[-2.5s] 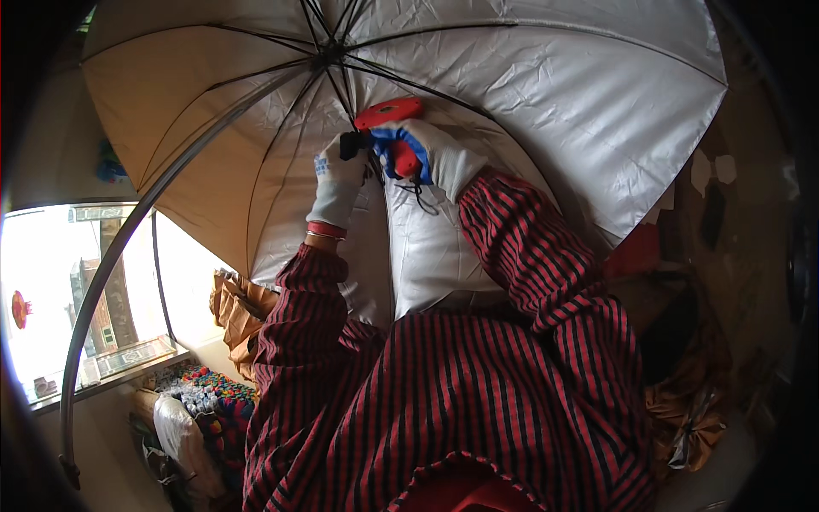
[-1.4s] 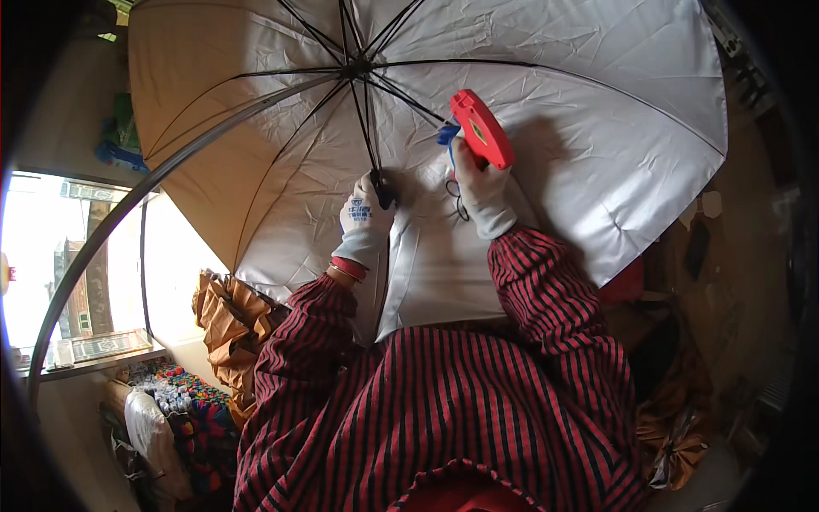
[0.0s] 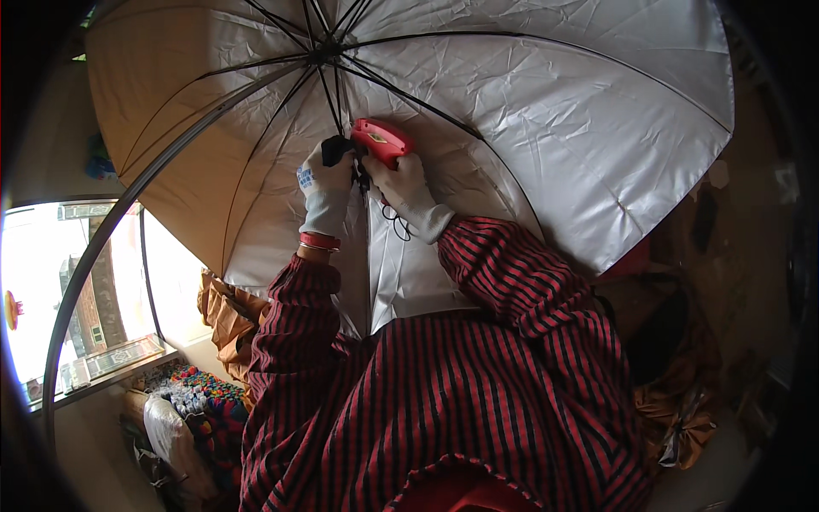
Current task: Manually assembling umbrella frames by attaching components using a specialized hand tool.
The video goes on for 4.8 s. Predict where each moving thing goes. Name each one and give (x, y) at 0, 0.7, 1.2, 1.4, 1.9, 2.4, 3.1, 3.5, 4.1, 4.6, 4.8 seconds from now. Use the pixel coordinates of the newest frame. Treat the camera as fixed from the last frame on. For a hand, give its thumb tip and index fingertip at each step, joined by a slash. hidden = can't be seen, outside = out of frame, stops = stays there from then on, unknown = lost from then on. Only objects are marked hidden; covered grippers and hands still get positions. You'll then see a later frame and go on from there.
open umbrella with silver lining: (403, 115) (401, 118) (400, 117) (404, 117) (398, 120) (394, 118) (387, 110) (388, 113) (394, 114) (385, 114) (383, 115)
red tagging gun: (381, 146) (386, 144) (392, 144) (389, 143) (384, 140) (380, 138) (408, 141) (384, 124) (385, 125) (378, 124) (373, 122)
left hand: (344, 149)/(342, 141) (344, 148)/(346, 141) (343, 152)/(349, 146) (343, 153)/(347, 146) (339, 155)/(339, 150) (344, 149)/(344, 151) (370, 171)/(345, 149) (339, 144)/(337, 129) (344, 139)/(345, 131) (334, 142)/(338, 140) (336, 143)/(339, 143)
right hand: (366, 155)/(369, 159) (371, 154)/(370, 155) (378, 144)/(369, 140) (374, 143)/(363, 144) (365, 139)/(355, 150) (364, 136)/(358, 149) (395, 150)/(389, 140) (366, 130)/(369, 135) (369, 130)/(367, 125) (367, 128)/(352, 129) (357, 124)/(344, 130)

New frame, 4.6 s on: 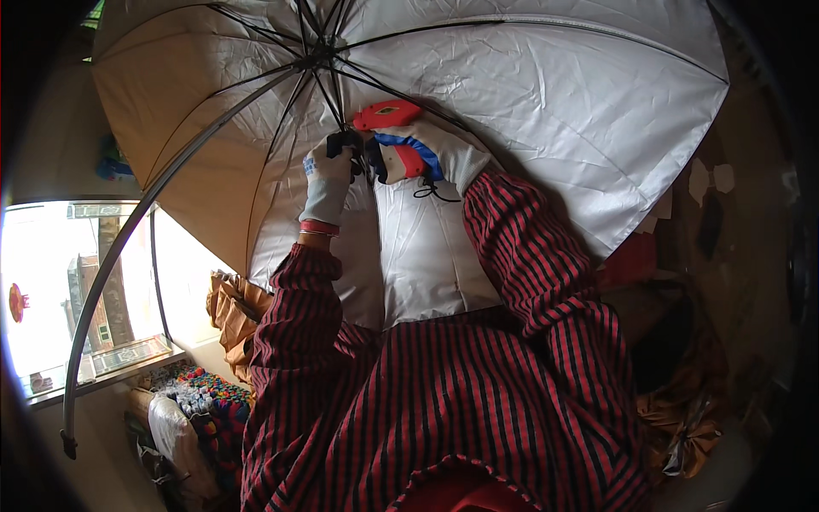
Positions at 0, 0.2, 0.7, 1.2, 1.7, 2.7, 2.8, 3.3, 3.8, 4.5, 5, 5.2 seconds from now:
open umbrella with silver lining: (399, 118) (397, 119) (389, 111) (394, 105) (391, 110) (414, 112) (396, 111) (399, 113) (392, 112) (382, 99) (395, 105) (393, 106)
red tagging gun: (393, 127) (388, 125) (393, 130) (406, 136) (390, 121) (405, 125) (391, 125) (388, 125) (383, 121) (402, 125) (385, 120) (379, 127)
left hand: (349, 144)/(353, 143) (351, 145)/(353, 145) (330, 140)/(328, 135) (346, 139)/(310, 118) (343, 136)/(339, 125) (364, 132)/(366, 123) (346, 138)/(348, 131) (346, 137)/(347, 132) (352, 140)/(349, 144) (291, 113)/(266, 101) (353, 132)/(348, 123) (345, 134)/(344, 127)
right hand: (382, 130)/(367, 132) (372, 126)/(359, 132) (374, 136)/(362, 145) (398, 141)/(387, 145) (375, 125)/(375, 129) (393, 127)/(387, 128) (382, 132)/(372, 128) (372, 125)/(361, 137) (365, 118)/(362, 133) (387, 130)/(379, 131) (369, 125)/(374, 135) (368, 136)/(371, 144)

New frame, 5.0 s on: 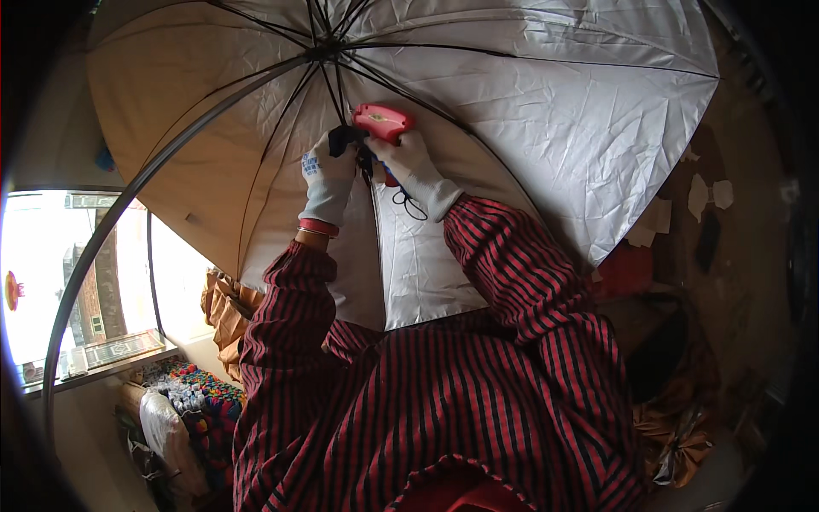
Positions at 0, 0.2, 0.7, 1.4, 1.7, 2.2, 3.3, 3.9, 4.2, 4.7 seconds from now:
open umbrella with silver lining: (394, 115) (392, 117) (391, 121) (387, 122) (391, 119) (356, 107) (381, 134) (392, 133) (396, 134) (388, 137)
red tagging gun: (384, 131) (378, 137) (390, 132) (379, 131) (381, 131) (366, 175) (385, 160) (377, 155) (390, 148) (389, 142)
left hand: (352, 141)/(348, 131) (345, 142)/(344, 135) (344, 144)/(346, 139) (344, 143)/(344, 138) (349, 145)/(346, 139) (288, 120)/(276, 112) (350, 175)/(338, 164) (343, 158)/(342, 149) (347, 154)/(345, 146) (338, 158)/(342, 154)
right hand: (368, 135)/(373, 144) (367, 146)/(370, 153) (382, 131)/(369, 131) (363, 131)/(352, 144) (361, 135)/(358, 141) (355, 182)/(348, 189) (378, 174)/(380, 166) (364, 162)/(366, 174) (377, 149)/(374, 144) (377, 150)/(366, 157)

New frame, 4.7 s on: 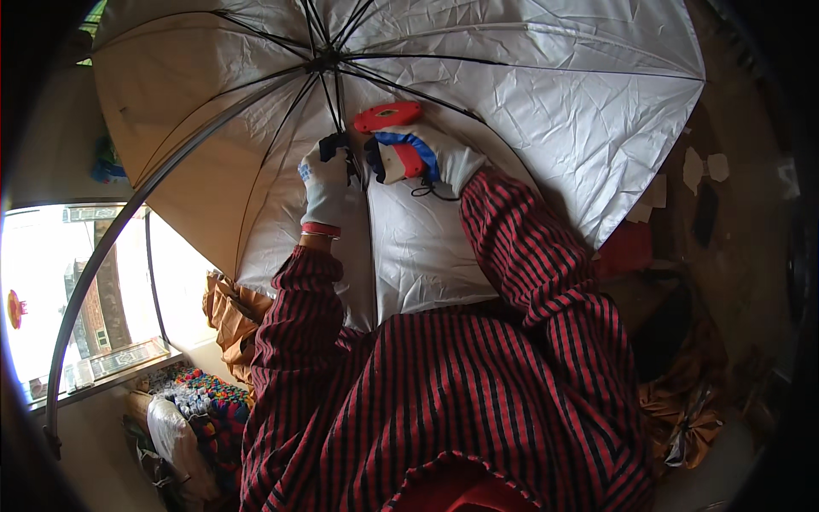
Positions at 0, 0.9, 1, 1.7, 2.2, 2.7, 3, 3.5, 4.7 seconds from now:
open umbrella with silver lining: (392, 123) (401, 119) (398, 120) (395, 119) (401, 121) (393, 117) (393, 114) (399, 122) (376, 133)
red tagging gun: (394, 128) (396, 143) (393, 142) (386, 142) (385, 132) (384, 132) (413, 174) (704, 208) hidden
left hand: (340, 146)/(344, 141) (350, 142)/(349, 135) (348, 144)/(346, 137) (345, 145)/(346, 138) (350, 145)/(352, 134) (353, 147)/(352, 140) (346, 143)/(345, 141) (338, 128)/(344, 124) (328, 147)/(333, 149)
right hand: (382, 136)/(371, 143) (383, 142)/(378, 141) (384, 144)/(377, 142) (374, 148)/(362, 147) (361, 128)/(354, 137) (364, 136)/(364, 141) (398, 185)/(389, 187) (700, 213)/(675, 184) (565, 238)/(577, 227)

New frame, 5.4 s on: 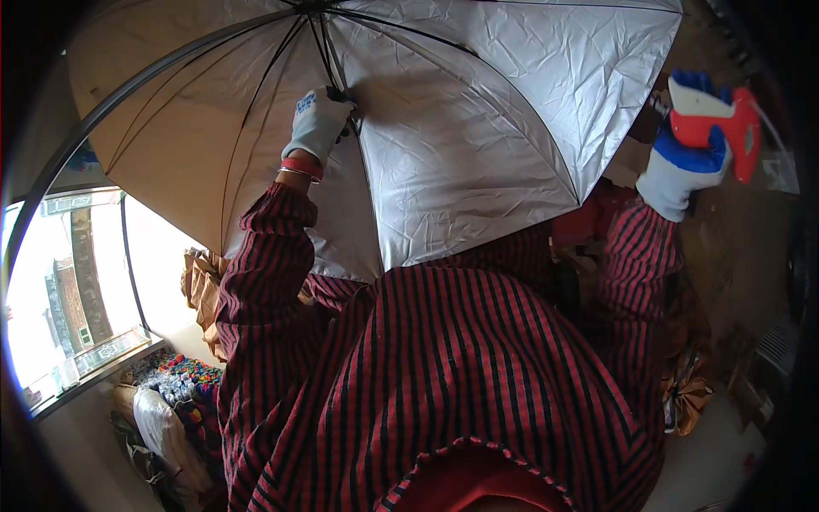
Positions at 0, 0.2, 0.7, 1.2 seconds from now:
red tagging gun: (729, 132) (522, 63) (380, 145) (380, 148)
left hand: (351, 101)/(347, 104) (351, 104)/(348, 110) (345, 108)/(347, 121) (347, 108)/(348, 123)
right hand: (718, 127)/(714, 87) (499, 71)/(487, 74) (362, 154)/(365, 158) (364, 162)/(368, 166)

